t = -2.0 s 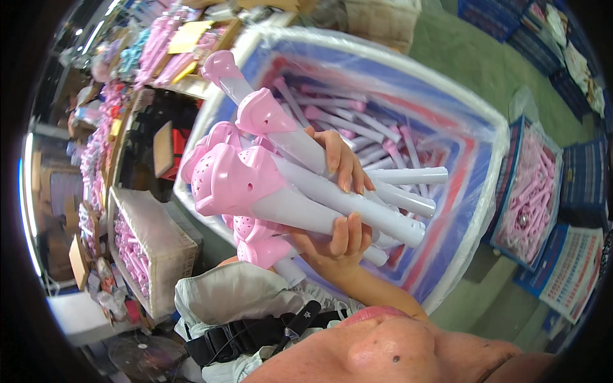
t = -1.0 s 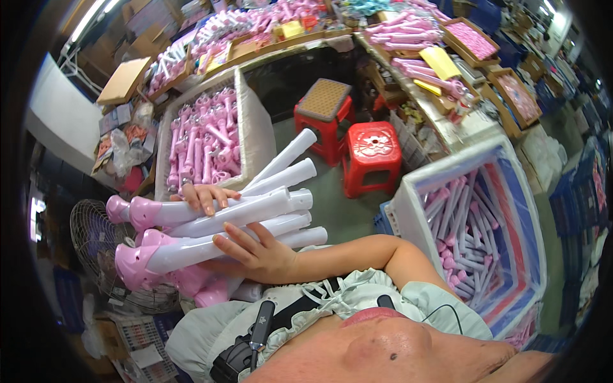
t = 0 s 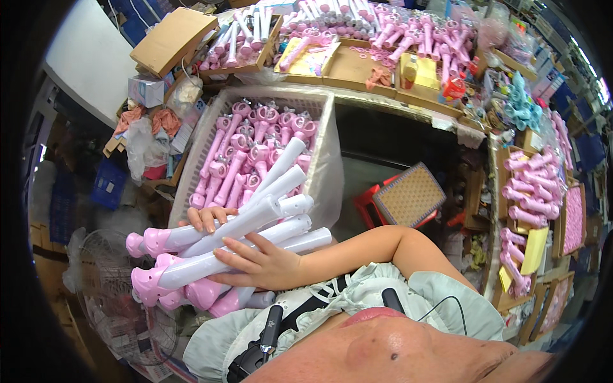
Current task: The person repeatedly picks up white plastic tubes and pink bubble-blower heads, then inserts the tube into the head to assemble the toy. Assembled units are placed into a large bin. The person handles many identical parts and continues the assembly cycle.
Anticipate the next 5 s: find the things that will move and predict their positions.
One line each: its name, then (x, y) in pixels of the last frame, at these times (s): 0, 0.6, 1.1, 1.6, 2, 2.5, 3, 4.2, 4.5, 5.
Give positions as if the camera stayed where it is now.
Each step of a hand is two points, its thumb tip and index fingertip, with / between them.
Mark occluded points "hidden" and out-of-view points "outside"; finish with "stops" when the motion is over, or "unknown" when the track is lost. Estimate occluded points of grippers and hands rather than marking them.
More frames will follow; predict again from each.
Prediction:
bunch of white tubes with pink ends: (228, 244) (247, 110) (322, 26) (366, 20) (357, 35) (344, 56) stops
pink wand with crown head: hidden hidden (404, 49) (404, 49) (404, 49) (404, 49) (408, 49) (402, 33) stops
pink wand with crown head: hidden hidden (384, 36) (384, 36) (384, 36) (384, 36) (384, 36) (387, 31) (392, 26) (413, 19)
white tube with pink end: hidden hidden hidden hidden hidden (329, 103) (332, 97) (333, 83) stops
left hand: (180, 224)/(200, 232) (203, 121)/(217, 122) (272, 48)/(288, 46) (320, 26)/(333, 26) (324, 47)/(335, 48) (327, 96)/(336, 97) (340, 96)/(350, 99) (330, 76)/(343, 81) (333, 77)/(347, 81) (328, 82)/(344, 84)
right hand: (240, 274)/(217, 274) (241, 156)/(223, 151) (316, 74)/(301, 63) (350, 64)/(346, 42) (340, 59)/(339, 48) (351, 53)/(356, 55) (395, 64)/(408, 63) (372, 54)/(386, 48) (384, 50)/(393, 45) (411, 39)/(417, 32)

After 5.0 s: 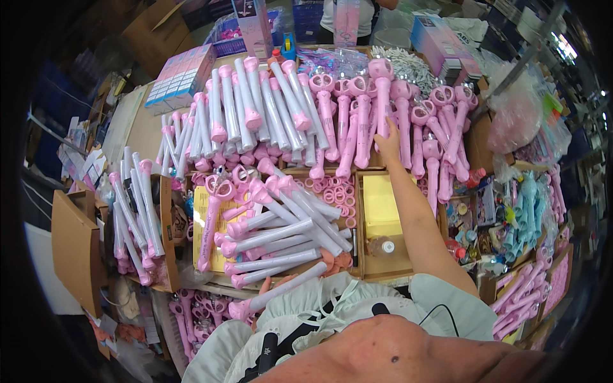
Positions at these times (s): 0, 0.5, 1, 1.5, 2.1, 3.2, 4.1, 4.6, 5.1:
white tube with pink end: (278, 290) (275, 280) (264, 250) (311, 256) (319, 253) (313, 263) (283, 89) stops
left hand: (266, 278)/(287, 279) (254, 267)/(291, 269) (251, 240)/(285, 236) (252, 272)/(232, 241) (256, 273)/(233, 250) (250, 254)/(253, 249) (296, 247)/(305, 247) (305, 262)/(307, 259) (269, 264)/(271, 252)
right hand: (378, 137)/(387, 118) (376, 142)/(386, 128) (337, 254)/(327, 239) (396, 250)/(400, 228) (427, 219)/(411, 197) (396, 225)/(388, 239) (283, 114)/(296, 99) (289, 212)/(284, 204) (317, 256)/(307, 238)

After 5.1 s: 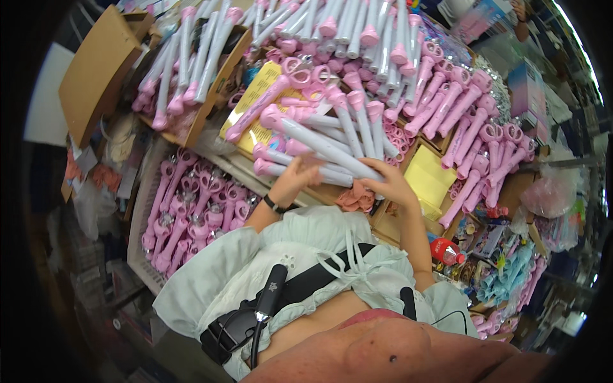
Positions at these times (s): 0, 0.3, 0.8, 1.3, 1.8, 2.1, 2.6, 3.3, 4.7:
white tube with pink end: (323, 146) (342, 168) (360, 176) (362, 170) (356, 186) (350, 174) (396, 154) (363, 28) hidden
white tube with pink end: (364, 126) (364, 126) (364, 126) (364, 126) (364, 126) (364, 126) (364, 126) (364, 126) (356, 152)
left hand: (313, 165)/(318, 156) (318, 163)/(323, 140) (307, 163)/(316, 142) (271, 140)/(283, 132) (368, 213)/(351, 149) (359, 191)/(355, 146) (301, 134)/(322, 147) (362, 71)/(349, 44) (338, 129)/(343, 106)
right hand: (364, 182)/(362, 162) (393, 205)/(400, 181) (422, 209)/(436, 180) (419, 203)/(431, 180) (384, 159)/(366, 162) (381, 159)/(364, 162) (366, 145)/(363, 145) (379, 127)/(378, 123) (384, 208)/(372, 196)

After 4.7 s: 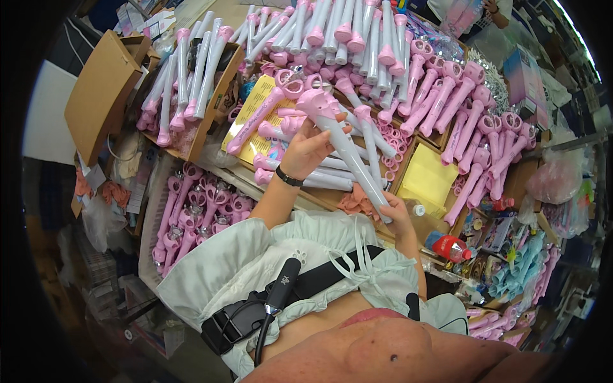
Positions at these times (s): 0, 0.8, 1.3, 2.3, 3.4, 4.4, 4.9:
white tube with pink end: (345, 153) (348, 161) (323, 158) (332, 162) (384, 29) hidden hidden
white tube with pink end: (371, 148) (371, 148) (371, 148) (371, 148) (371, 148) (379, 146) (377, 170)
left hand: (327, 133)/(331, 110) (298, 132)/(308, 119) (342, 166)/(337, 137) (294, 130)/(303, 128) (317, 178)/(316, 167) (361, 193)/(365, 170) (343, 207)/(352, 179)
right hand: (382, 208)/(369, 197) (439, 197)/(396, 182) (408, 188)/(397, 179) (393, 203)/(409, 184) (379, 40)/(382, 50) (389, 113)/(409, 103) (430, 139)/(412, 132)

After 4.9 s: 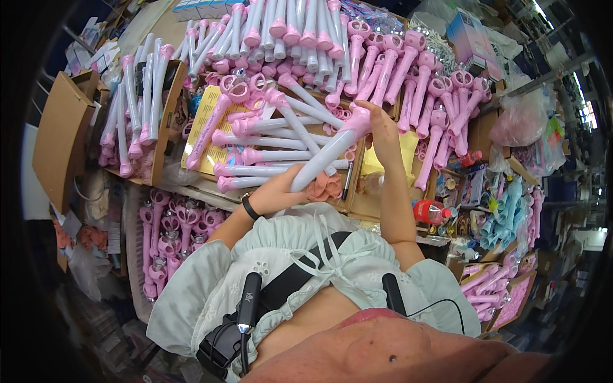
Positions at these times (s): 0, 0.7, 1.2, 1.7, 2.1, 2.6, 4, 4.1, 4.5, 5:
white tube with pink end: (331, 149) (291, 150) (296, 146) (312, 156) (272, 192) (310, 29) hidden hidden hidden hidden
white tube with pink end: (297, 127) (297, 127) (297, 127) (297, 127) (297, 127) (297, 127) (316, 130) (320, 132) (328, 138) (336, 149)
left hand: (307, 194)/(309, 165) (220, 147)/(200, 121) (235, 149)/(193, 121) (239, 147)/(232, 137) (203, 210)/(187, 191) (300, 164)/(304, 163) (296, 165)/(299, 160) (302, 170)/(307, 165) (288, 166)/(307, 172) (286, 166)/(304, 172)
right hand: (376, 106)/(358, 104) (368, 171)/(370, 135) (375, 149)/(375, 128) (411, 161)/(400, 159) (330, 170)/(318, 187) (312, 66)/(320, 53) (302, 126)/(307, 115) (309, 117)/(315, 111) (375, 100)/(345, 99) (403, 92)/(385, 89)

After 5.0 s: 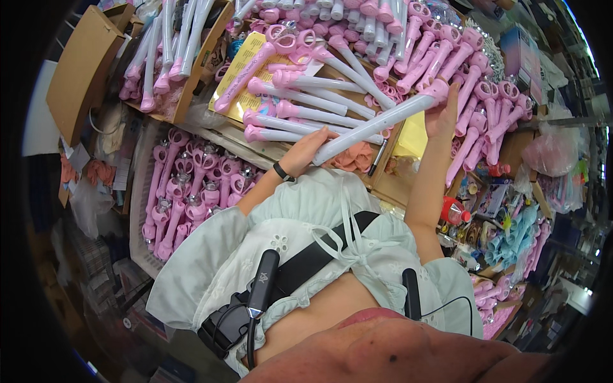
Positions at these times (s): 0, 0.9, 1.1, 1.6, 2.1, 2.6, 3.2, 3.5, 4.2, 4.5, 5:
white tube with pink end: (381, 122) (371, 130) (350, 128) outside outside outside outside outside hidden hidden hidden
white tube with pink end: (347, 73) (347, 73) (347, 73) (347, 73) (347, 73) (347, 73) (343, 68) (344, 67) (335, 118) (339, 117) (348, 132)
left hand: (325, 128)/(341, 138) (306, 141)/(308, 121) (288, 129)/(298, 119) (294, 105)/(297, 94) (296, 126)/(300, 118) (309, 127)/(315, 118) (318, 140)/(318, 134) (324, 149)/(317, 139) (303, 109)/(302, 85) (289, 106)/(289, 86) (340, 127)/(342, 101)
right hand: (459, 85)/(440, 76) (459, 110)/(436, 111) (422, 116)/(405, 124) (384, 37)/(383, 27) outside outside (358, 89)/(356, 79) (370, 96)/(374, 85) (384, 158)/(387, 134) (404, 148)/(408, 129) (372, 139)/(374, 115)

